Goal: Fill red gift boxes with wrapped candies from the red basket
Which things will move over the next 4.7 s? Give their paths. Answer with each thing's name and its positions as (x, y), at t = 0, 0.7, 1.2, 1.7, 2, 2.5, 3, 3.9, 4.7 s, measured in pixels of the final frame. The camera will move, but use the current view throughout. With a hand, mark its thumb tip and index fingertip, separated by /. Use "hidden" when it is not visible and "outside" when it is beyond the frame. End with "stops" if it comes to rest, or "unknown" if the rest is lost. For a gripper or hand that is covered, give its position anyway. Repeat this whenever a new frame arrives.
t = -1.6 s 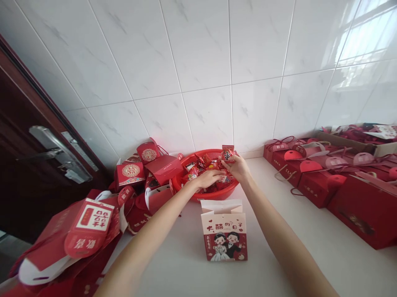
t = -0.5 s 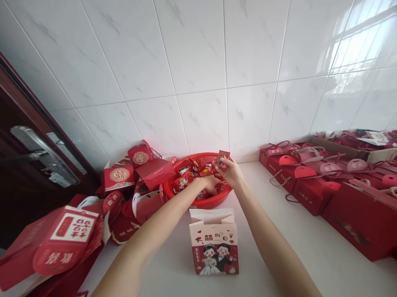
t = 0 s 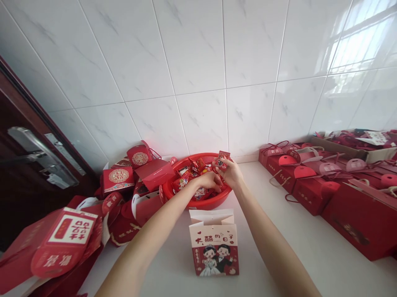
bunch of red candy packets: (223, 159) (222, 159) (218, 168) (212, 171) (221, 167) (232, 154) (233, 152) (233, 154) (226, 160)
left hand: (218, 191)/(221, 190) (206, 171)/(204, 168) (199, 166)/(197, 161) (202, 175)/(206, 171) (198, 172)/(206, 161) (211, 180)/(219, 181) (221, 177)/(221, 178) (218, 186)/(223, 187) (217, 190)/(220, 191)
right hand: (219, 159)/(222, 156) (219, 156)/(219, 157) (217, 167)/(214, 163) (212, 170)/(211, 166) (218, 173)/(219, 161) (232, 160)/(234, 152) (233, 159)/(234, 152) (232, 160)/(233, 155) (226, 165)/(226, 160)

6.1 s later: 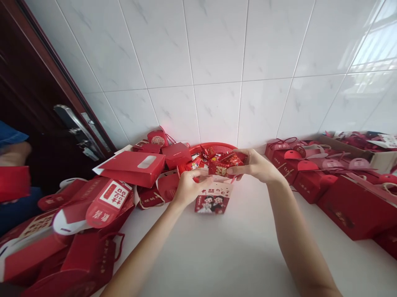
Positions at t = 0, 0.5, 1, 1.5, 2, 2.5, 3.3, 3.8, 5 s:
bride-and-groom gift box: (213, 196) (211, 195) (211, 196) (211, 197) (211, 196) (211, 196) (216, 203) (217, 209) hidden
bunch of red candy packets: (227, 164) (210, 176) (210, 181) (210, 182) hidden hidden hidden hidden hidden
left hand: (215, 179)/(214, 178) (208, 189)/(209, 172) (207, 188)/(207, 171) (207, 188)/(208, 173) (207, 188)/(208, 171) (207, 187)/(207, 172) (208, 188)/(204, 175) (208, 195)/(206, 192) (213, 204)/(216, 206)
right hand: (227, 171)/(221, 161) (212, 182)/(216, 177) (203, 169)/(213, 166) (201, 168)/(213, 168) (202, 177)/(211, 170) (207, 166)/(211, 166) (223, 183)/(222, 181) (226, 189)/(226, 192) unknown

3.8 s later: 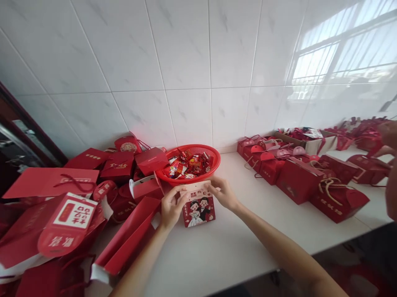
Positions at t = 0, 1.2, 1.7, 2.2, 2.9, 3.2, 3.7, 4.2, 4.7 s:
bride-and-groom gift box: (198, 205) hidden (299, 144) stops
red gift box with oblong window: (127, 236) (127, 236) (127, 236) (137, 236) (186, 206) (182, 209) (183, 211) (184, 213) (183, 214)
red and gold candy packets: hidden hidden hidden hidden hidden hidden hidden (193, 162) (195, 151)
left hand: (188, 193)/(186, 191) (194, 200)/(197, 202) (201, 209)/(205, 212) (205, 217)/(208, 212) (177, 190)/(176, 180) (169, 187)/(170, 196) (170, 188)/(170, 198) (166, 189)/(171, 197) (169, 164)/(170, 166)

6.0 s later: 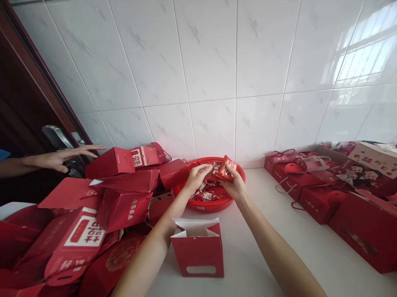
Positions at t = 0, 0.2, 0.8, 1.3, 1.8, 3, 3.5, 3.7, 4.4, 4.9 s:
left hand: (213, 166)/(215, 168) (219, 183)/(220, 178) (215, 188)/(212, 187) (216, 173)/(213, 169) (219, 167)/(214, 162) unknown

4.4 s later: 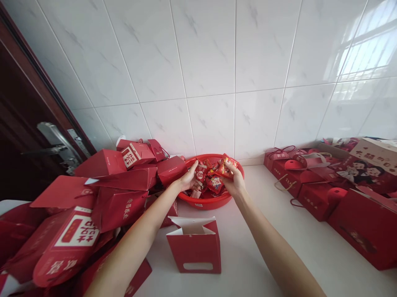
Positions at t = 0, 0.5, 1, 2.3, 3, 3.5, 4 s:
left hand: (198, 159)/(208, 180) (213, 186)/(216, 187) unknown

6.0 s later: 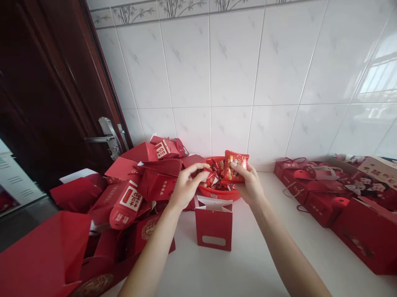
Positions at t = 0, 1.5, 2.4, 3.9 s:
red and gold candy packets: (235, 166) (217, 186) (223, 193) (237, 217)
small red wrapped candy: (210, 178) (199, 212) (199, 211) (212, 190)
left hand: (209, 172)/(210, 170) (203, 204)/(209, 204) (202, 203)/(208, 206) (217, 196)/(223, 183)
right hand: (231, 162)/(229, 160) (210, 187)/(211, 180) (219, 199)/(217, 193) (236, 223)/(230, 216)

